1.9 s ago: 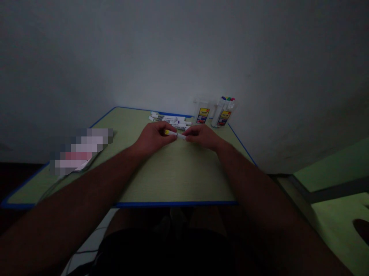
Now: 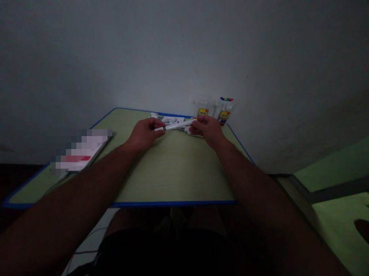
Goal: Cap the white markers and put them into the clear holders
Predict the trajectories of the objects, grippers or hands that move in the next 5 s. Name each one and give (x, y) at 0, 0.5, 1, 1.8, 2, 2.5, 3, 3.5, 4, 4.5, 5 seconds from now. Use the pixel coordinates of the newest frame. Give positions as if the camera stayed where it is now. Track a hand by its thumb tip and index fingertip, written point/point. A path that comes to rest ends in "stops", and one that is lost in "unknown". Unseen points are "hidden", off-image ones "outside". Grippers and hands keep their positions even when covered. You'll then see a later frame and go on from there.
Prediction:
white marker with yellow end: (181, 124) (179, 124) (178, 126) (181, 133) (181, 133) (180, 129) (177, 127) (182, 124) (180, 125) (180, 129) (180, 128)
left hand: (165, 133)/(164, 127) (165, 134)/(164, 128) (164, 135)/(164, 130) (174, 133)/(168, 127) (173, 132)/(168, 127) (168, 130)/(164, 125) (166, 134)/(163, 129) (165, 131)/(164, 126) (166, 131)/(165, 126) (168, 133)/(167, 127) (166, 130)/(165, 128)
right hand: (188, 121)/(193, 121) (185, 123)/(193, 123) (183, 126)/(191, 123) (186, 137)/(186, 136) (185, 137)/(186, 136) (188, 134)/(188, 130) (184, 129)/(187, 123) (190, 124)/(192, 121) (189, 125)/(191, 122) (185, 131)/(188, 128) (185, 132)/(188, 129)

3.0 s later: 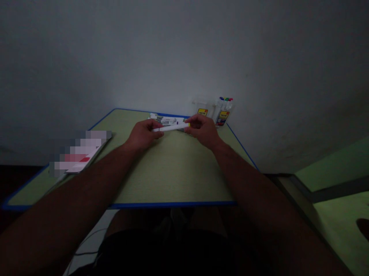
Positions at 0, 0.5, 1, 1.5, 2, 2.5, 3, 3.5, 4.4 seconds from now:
left hand: (165, 134)/(162, 129) (164, 132)/(163, 126) (165, 131)/(165, 126) (167, 133)/(166, 128) (165, 131)/(164, 129) (166, 131)/(165, 129) (164, 131)/(160, 124) (163, 126)/(161, 123) (160, 126)/(159, 123)
right hand: (183, 129)/(186, 124) (189, 124)/(192, 121) (188, 125)/(190, 122) (184, 131)/(187, 129) (184, 132)/(187, 130) (185, 131)/(188, 128) (189, 129)/(192, 124) stops

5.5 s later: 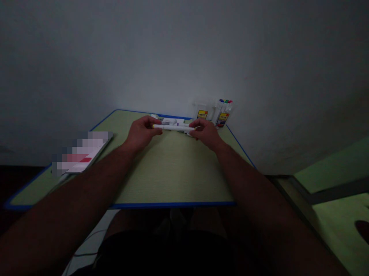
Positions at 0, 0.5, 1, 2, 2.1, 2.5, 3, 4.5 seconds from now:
white marker with yellow end: (180, 128) (179, 129) (178, 129) (165, 139) (161, 139) (161, 140) (170, 136) (175, 127)
white cap with yellow top: (158, 126) (158, 126) (158, 124) (160, 116) (165, 116) (176, 124) (183, 130) (194, 122)
right hand: (189, 133)/(190, 128) (188, 133)/(190, 129) (187, 134)/(189, 131) (182, 132)/(185, 135) (181, 132)/(186, 134) (183, 130)/(185, 130) (182, 131)/(185, 129) (193, 123)/(197, 120)

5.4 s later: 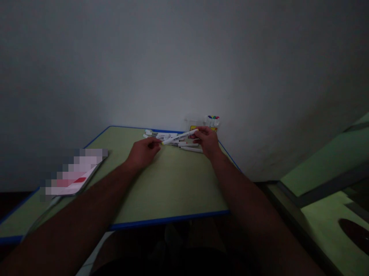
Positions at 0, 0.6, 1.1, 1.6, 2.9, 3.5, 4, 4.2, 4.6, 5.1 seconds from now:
white marker with yellow end: (177, 138) (211, 117) (231, 109) (223, 116) (212, 127) hidden hidden hidden hidden hidden
white cap with yellow top: (194, 131) (228, 111) (247, 100) (234, 106) (217, 118) stops
left hand: (160, 147)/(161, 143) (163, 157)/(163, 156) (164, 157)/(163, 154) (163, 157)/(163, 154) (164, 157)/(163, 154) (162, 156)/(162, 154) (144, 145)/(144, 143) stops
right hand: (193, 130)/(197, 129) (228, 112)/(232, 108) (247, 100)/(251, 96) (232, 106)/(232, 102) (223, 116)/(221, 115) (200, 125)/(200, 127) (199, 138)/(196, 137) (198, 141)/(194, 141) (195, 146)/(193, 147) (192, 153)/(190, 152)

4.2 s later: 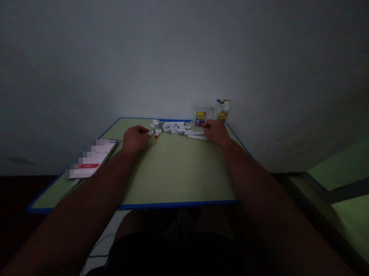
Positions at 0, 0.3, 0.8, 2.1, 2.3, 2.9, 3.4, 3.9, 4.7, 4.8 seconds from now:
white marker with purple end: (198, 138) (197, 137) (194, 140) (197, 135) (197, 134) (196, 129) (198, 139) (202, 136) stops
left hand: (148, 135)/(149, 132) (148, 134)/(149, 132) (149, 134)/(151, 132) (152, 133)/(153, 133) (152, 133)/(153, 133) (153, 133)/(154, 133) (157, 134)/(158, 134) (177, 127)/(178, 123) (177, 125)/(177, 123) (174, 126)/(175, 123)
right hand: (206, 128)/(202, 129) (203, 134)/(201, 135) (199, 142)/(197, 140) (193, 130)/(190, 127) (193, 129)/(191, 126) (192, 122)/(191, 122) (194, 136)/(194, 133) (193, 132)/(195, 134) stops

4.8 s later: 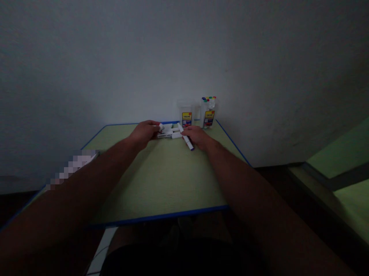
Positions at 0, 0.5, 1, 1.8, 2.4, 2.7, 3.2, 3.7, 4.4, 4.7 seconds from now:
white marker with purple end: (187, 139) (184, 141) (179, 141) stops
white cap with purple top: (160, 126) (150, 139) stops
left hand: (161, 129)/(162, 126) (150, 137)/(151, 135) stops
right hand: (181, 134)/(183, 135) (179, 136)/(181, 136) (174, 135)/(176, 135) (173, 135)/(175, 134) (172, 135)/(174, 135) stops

